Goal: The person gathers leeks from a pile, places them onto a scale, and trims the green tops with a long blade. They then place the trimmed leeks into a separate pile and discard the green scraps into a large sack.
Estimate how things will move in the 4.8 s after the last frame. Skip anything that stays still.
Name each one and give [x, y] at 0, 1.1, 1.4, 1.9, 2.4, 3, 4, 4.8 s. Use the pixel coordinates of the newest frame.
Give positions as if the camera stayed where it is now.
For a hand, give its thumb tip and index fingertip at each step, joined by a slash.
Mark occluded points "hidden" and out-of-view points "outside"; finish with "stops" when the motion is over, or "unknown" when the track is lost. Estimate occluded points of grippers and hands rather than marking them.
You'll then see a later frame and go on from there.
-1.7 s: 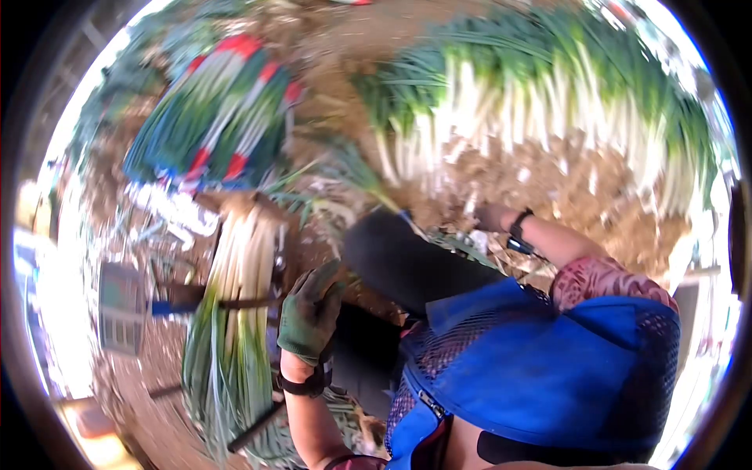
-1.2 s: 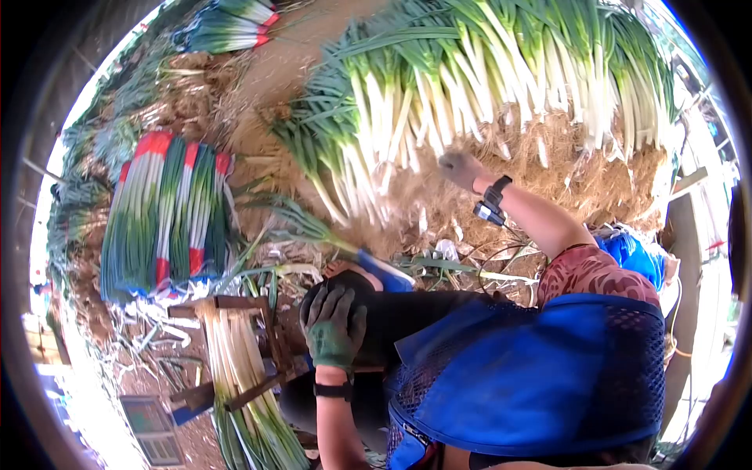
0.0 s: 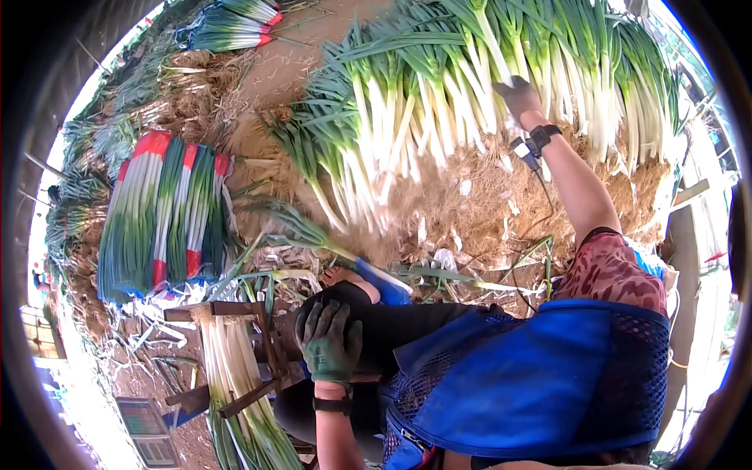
small bunch of leeks: [497, 53] [290, 168] [267, 216] [288, 314] [149, 437] [220, 423] [220, 422] [205, 431]
left hand: [356, 323]/[346, 308] [324, 317]/[313, 298] [308, 262]/[333, 260] [369, 298]/[369, 293] [274, 406]/[236, 396] [265, 434]/[257, 425] [272, 432]/[260, 421] [271, 429]/[261, 417]
right hand: [494, 85]/[509, 76] [330, 190]/[341, 186] [317, 246]/[332, 247] [312, 267]/[312, 286] [171, 398]/[167, 384] [208, 380]/[199, 376] [214, 352]/[209, 352] [217, 359]/[209, 357]

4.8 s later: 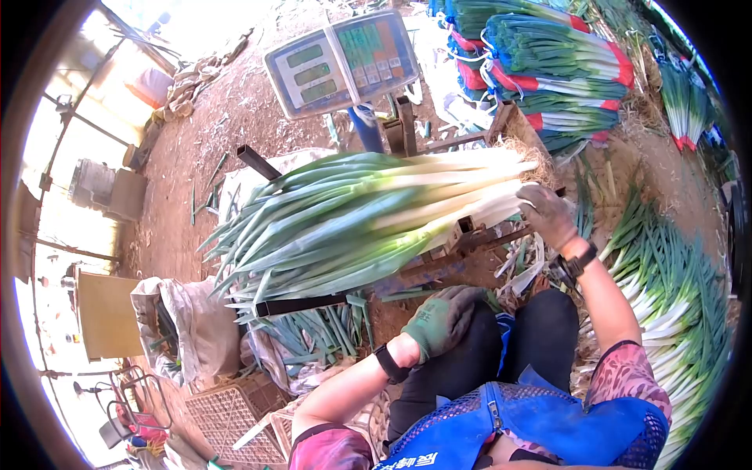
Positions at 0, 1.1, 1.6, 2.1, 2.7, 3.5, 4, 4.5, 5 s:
white woven ground sheet: [264, 282] [264, 282] [264, 282] [264, 282] [264, 282] [277, 345] [275, 343] [284, 348] [284, 348]
left hand: [470, 309]/[481, 290] [457, 346]/[461, 326] [324, 421]/[309, 415] [336, 389]/[329, 382] [361, 312]/[359, 306] [349, 343]/[346, 344] [293, 332]/[299, 348] [287, 331]/[287, 345] [293, 300]/[282, 307]
right hand: [524, 208]/[523, 194] [573, 371]/[575, 366] [582, 363]/[581, 358] [574, 347]/[576, 342] [566, 350]/[570, 350] [555, 339]/[561, 340] [552, 340]/[558, 340] stops

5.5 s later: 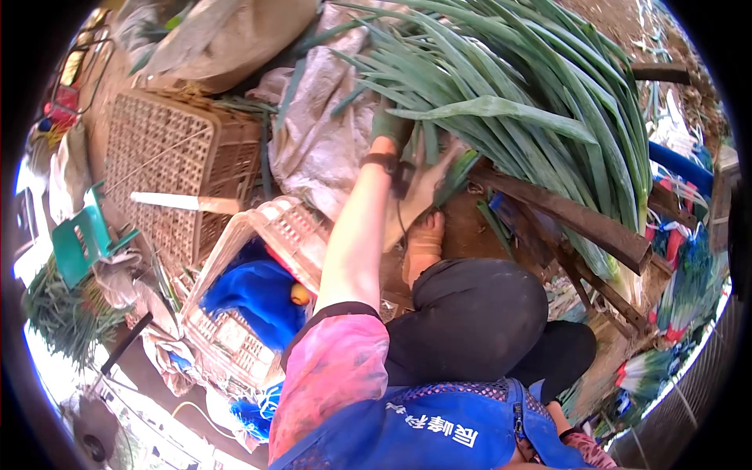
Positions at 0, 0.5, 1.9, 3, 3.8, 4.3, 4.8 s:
long knife with wooden handle: [186, 202] [178, 199] [596, 164] hidden [686, 88] [688, 82] [638, 97]
thick bunch of green leek tops: hidden hidden [439, 39] [439, 39] [439, 39] [439, 39] [446, 55]
left hand: [411, 105]/[402, 90] [200, 183]/[193, 195] [614, 260]/[580, 241] unknown
right hand: [538, 371]/[536, 371] [537, 366]/[535, 365] [543, 327]/[532, 312] unknown

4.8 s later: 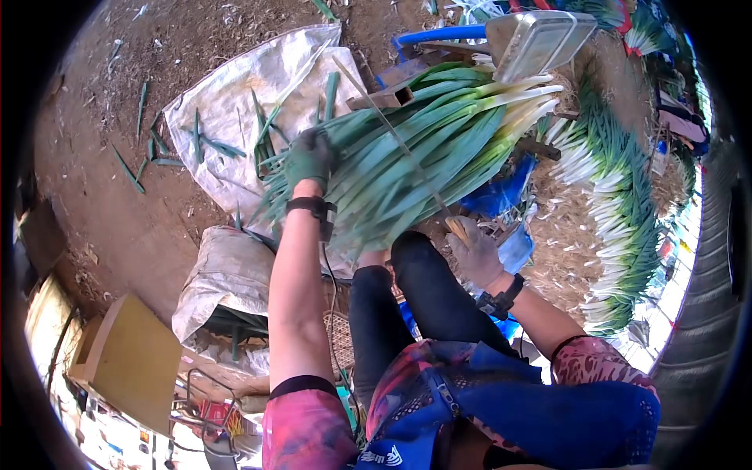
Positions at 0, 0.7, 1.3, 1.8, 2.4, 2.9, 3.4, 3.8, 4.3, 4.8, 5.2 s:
long knife with wooden handle: [399, 143] [391, 135] [389, 141] [403, 167] [407, 178] [394, 175] [381, 172] [268, 197] [230, 238] [206, 267] [256, 206]
large woven sack: [226, 294] [226, 294] [226, 294] [226, 294] [226, 294] [226, 294] [226, 294] [226, 294] [239, 307] [246, 295] [244, 301]
thick bunch of green leek tops: [323, 194] [332, 190] [359, 203] [374, 203] [384, 211] [391, 219] [383, 242] [288, 305] [232, 345] [235, 319] [242, 320]
left hand: [329, 133]/[324, 130] [346, 105]/[341, 102] [359, 131]/[359, 132] [376, 141]/[377, 135] [379, 165]/[380, 161] [377, 171]/[379, 167] [352, 201]/[358, 193] [258, 275]/[263, 260] [218, 354]/[220, 343] [251, 266]/[234, 276] [238, 292]/[230, 295]
right hand: [450, 238]/[454, 220] [442, 220]/[447, 203] [418, 205]/[427, 197] [433, 233]/[446, 224] [435, 245]/[443, 237] [425, 230]/[430, 221] [405, 219]/[391, 218] [314, 258]/[305, 264] [227, 314]/[226, 303] [241, 292]/[241, 281] [289, 249]/[290, 241]

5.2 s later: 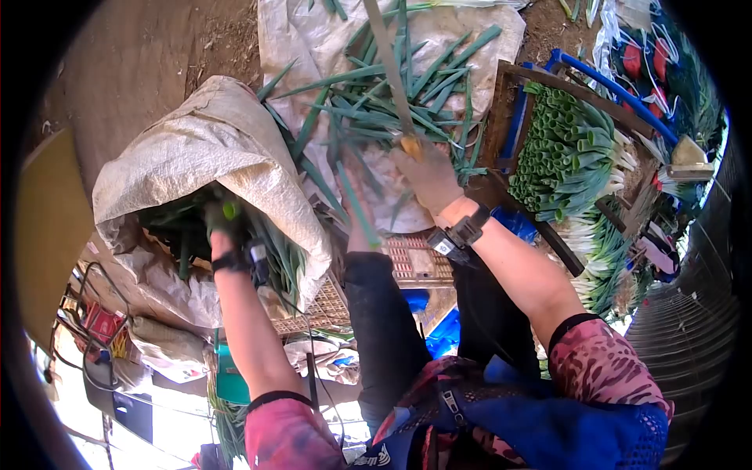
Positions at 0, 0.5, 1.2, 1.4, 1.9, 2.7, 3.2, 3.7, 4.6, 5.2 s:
long knife with wooden handle: [388, 65] [300, 96] [329, 107] [325, 105] [317, 101] [313, 106] [308, 97] [316, 111] [199, 242] [149, 340]
large woven sack: [209, 197] [209, 197] [209, 197] [209, 197] [209, 197] [209, 197] [209, 197] [209, 197] [220, 192] [243, 194]
handful of loose leek leaf scraps: [399, 100] [399, 100] [385, 108] [395, 105] [397, 132] [392, 143] [386, 141] [390, 129] [214, 294] [267, 220]
left hand: [225, 180]/[205, 180] [420, 164]/[421, 155] [350, 120]/[333, 112] [365, 139]/[354, 130] [369, 149]/[366, 145] [371, 164]/[363, 154] [348, 159]/[346, 155] [376, 173]/[370, 160] [214, 322]/[206, 326] [199, 334]/[198, 325]
right hand: [392, 154]/[393, 144] [418, 190]/[414, 165] [348, 52]/[340, 35] [386, 54]/[384, 38] [385, 148]/[398, 115] [376, 169]/[379, 134] [375, 149]/[375, 131] [382, 132]/[378, 122] [154, 385]/[125, 337] [236, 269]/[237, 262]

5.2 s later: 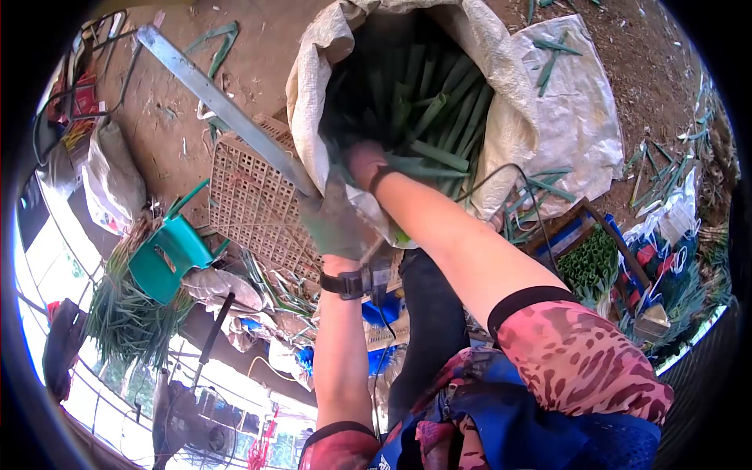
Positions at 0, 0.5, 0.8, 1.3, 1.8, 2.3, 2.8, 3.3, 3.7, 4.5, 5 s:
long knife with wooden handle: [229, 114] [226, 131] [141, 151] [146, 161] [151, 171] [157, 182] [161, 154] [166, 127] [172, 108] [101, 193] hidden
large woven sack: [411, 117] [405, 113] [359, 97] [375, 127] [370, 126] [369, 117] [379, 133] [377, 117] [395, 137] [369, 137] [358, 106]
handful of loose leek leaf scraps: [417, 153] [401, 160] hidden hidden hidden hidden hidden hidden hidden hidden hidden
left hand: [332, 171]/[315, 162] [321, 173]/[301, 168] [228, 169]/[224, 169] [267, 152]/[255, 162] [312, 204]/[317, 201] [278, 252]/[269, 262] [278, 263]/[278, 250] [281, 237]/[279, 239] [244, 173]/[232, 187] [177, 210]/[186, 221] [316, 207]/[306, 215]
right hand: [348, 160]/[347, 156] [492, 98]/[530, 67] [504, 75]/[500, 66] [484, 150]/[496, 152] [481, 138]/[472, 107] [468, 112]/[484, 104] [515, 116]/[502, 121] [536, 129]/[528, 92] [532, 139]/[520, 132] [517, 206]/[521, 179] [439, 194]/[443, 173]

